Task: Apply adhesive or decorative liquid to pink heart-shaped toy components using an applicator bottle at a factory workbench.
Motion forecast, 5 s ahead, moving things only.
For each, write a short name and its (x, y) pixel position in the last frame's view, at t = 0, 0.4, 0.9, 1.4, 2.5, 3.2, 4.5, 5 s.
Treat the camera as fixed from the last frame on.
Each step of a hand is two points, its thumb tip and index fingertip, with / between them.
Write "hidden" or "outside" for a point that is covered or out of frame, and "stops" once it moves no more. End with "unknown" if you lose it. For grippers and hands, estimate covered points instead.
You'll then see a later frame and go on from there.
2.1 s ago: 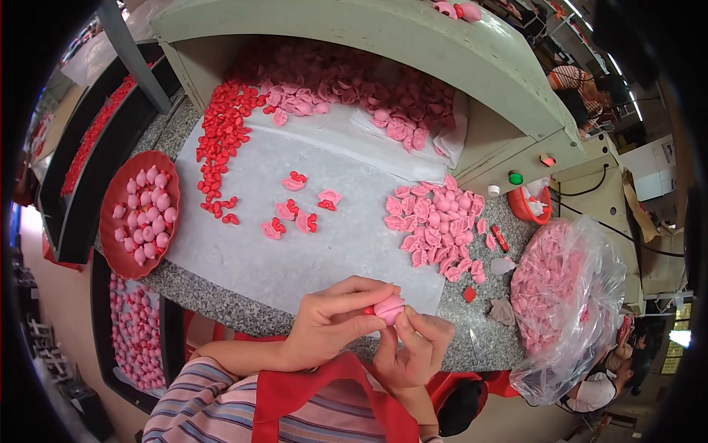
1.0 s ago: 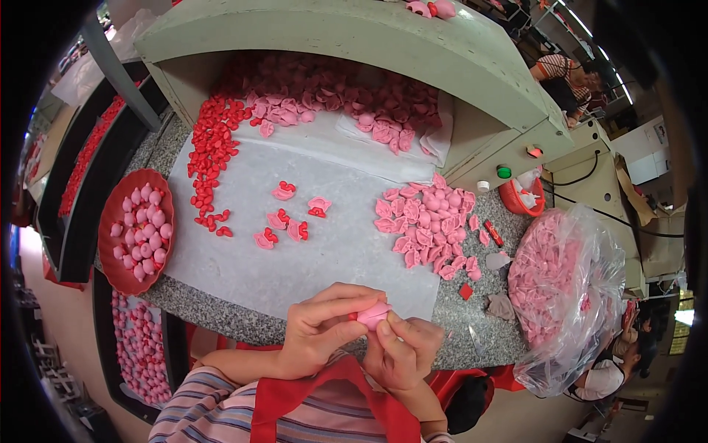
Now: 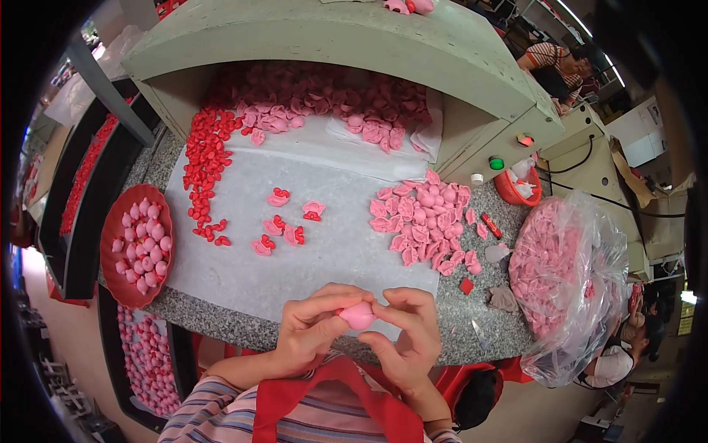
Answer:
assembled pink toy body with red feet: (357, 317) (357, 321) (357, 323) (360, 323) (355, 297) (351, 306) (356, 313) (354, 315)
left hand: (343, 323)/(359, 299) (343, 326)/(359, 303) (336, 325)/(359, 306) (345, 325)/(365, 308) (364, 313)/(367, 276) (343, 315)/(356, 289) (354, 324)/(363, 304) (346, 328)/(361, 302)
right hand: (357, 332)/(377, 308) (358, 336)/(374, 317) (363, 337)/(377, 321) (370, 334)/(382, 321) (362, 307)/(373, 295) (357, 319)/(368, 302) (351, 326)/(370, 307) (350, 325)/(367, 308)

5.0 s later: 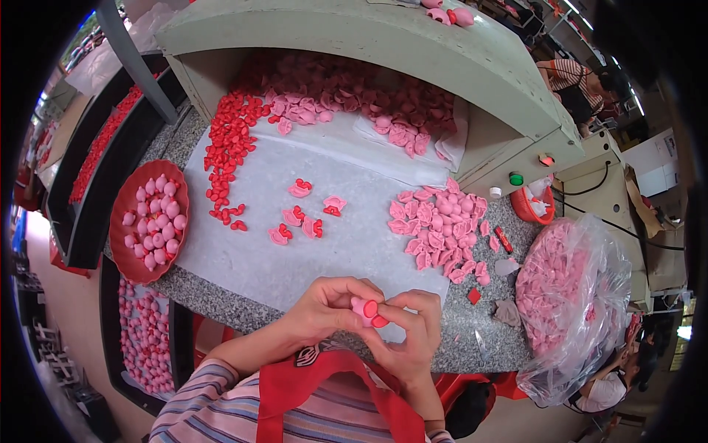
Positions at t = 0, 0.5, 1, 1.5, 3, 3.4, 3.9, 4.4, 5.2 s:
assembled pink toy body with red feet: (368, 311) (366, 295) (362, 293) (360, 288) (368, 295) (366, 295) (361, 287) (355, 286) hidden
left hand: (359, 323)/(376, 299) (349, 297)/(378, 285) (341, 292)/(373, 284) (341, 286)/(370, 280) (365, 312)/(367, 279) (361, 304)/(364, 279) (356, 296)/(356, 273) (358, 294)/(348, 267) (308, 195)/(306, 186)
right hand: (362, 321)/(383, 305) (359, 311)/(383, 294) (361, 310)/(380, 305) (364, 304)/(376, 301) (362, 326)/(379, 284) (362, 314)/(374, 278) (361, 296)/(371, 268) (373, 285)/(369, 275) (377, 278)/(367, 268)

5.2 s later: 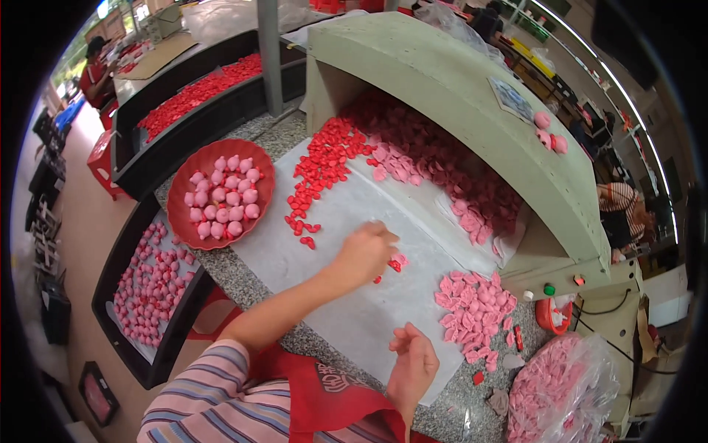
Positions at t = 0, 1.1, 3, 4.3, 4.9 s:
pink toy half-shell with red feet: (397, 261) (420, 338) (422, 346) (418, 347) (416, 343)
translucent glue applicator bottle: (513, 362) (511, 378) hidden (455, 393) (462, 392)
left hand: (387, 247)/(388, 239) (414, 317)/(427, 325) (416, 329)/(431, 335) (413, 329)/(426, 332) (409, 326)/(425, 326)
right hand: (420, 339)/(414, 328) (504, 374)/(507, 374) unknown

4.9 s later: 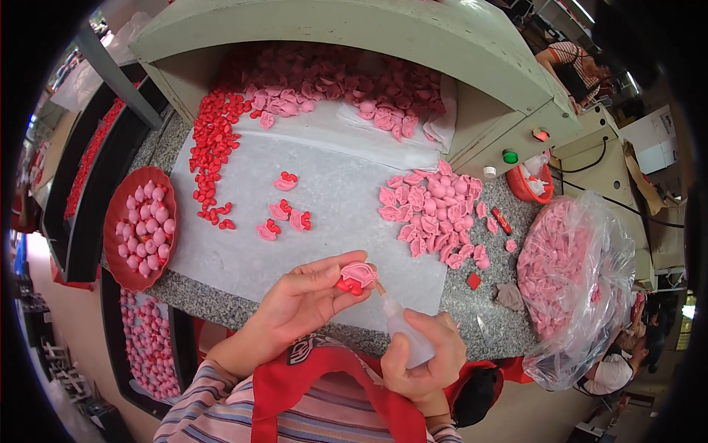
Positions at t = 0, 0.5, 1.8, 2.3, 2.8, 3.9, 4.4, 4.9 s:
translucent glue applicator bottle: (407, 334) (402, 335) (413, 336) (412, 336) (404, 335) (394, 346) stops
right hand: (399, 333)/(414, 312) (393, 329)/(408, 309) (404, 333)/(419, 313) (402, 334)/(417, 313) (395, 333)/(408, 312) (385, 342)/(398, 321) stops

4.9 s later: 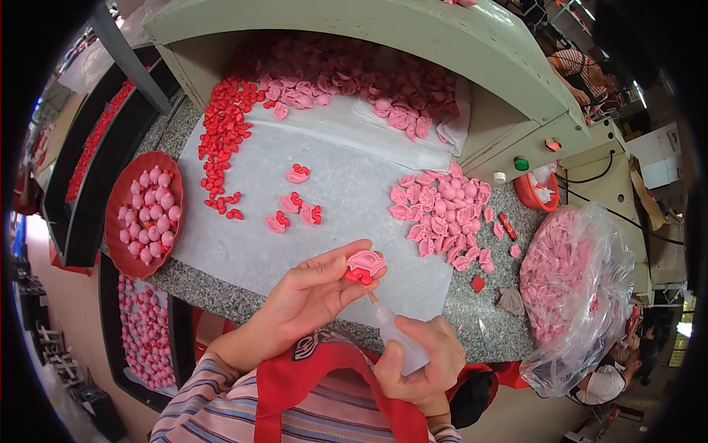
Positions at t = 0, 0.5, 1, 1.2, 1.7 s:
translucent glue applicator bottle: (400, 342) (401, 344) (398, 342) (398, 341) (435, 325)
right hand: (393, 337)/(407, 316) (391, 339)/(406, 318) (390, 337)/(404, 316) (389, 337)/(404, 316) (428, 327)/(442, 303)

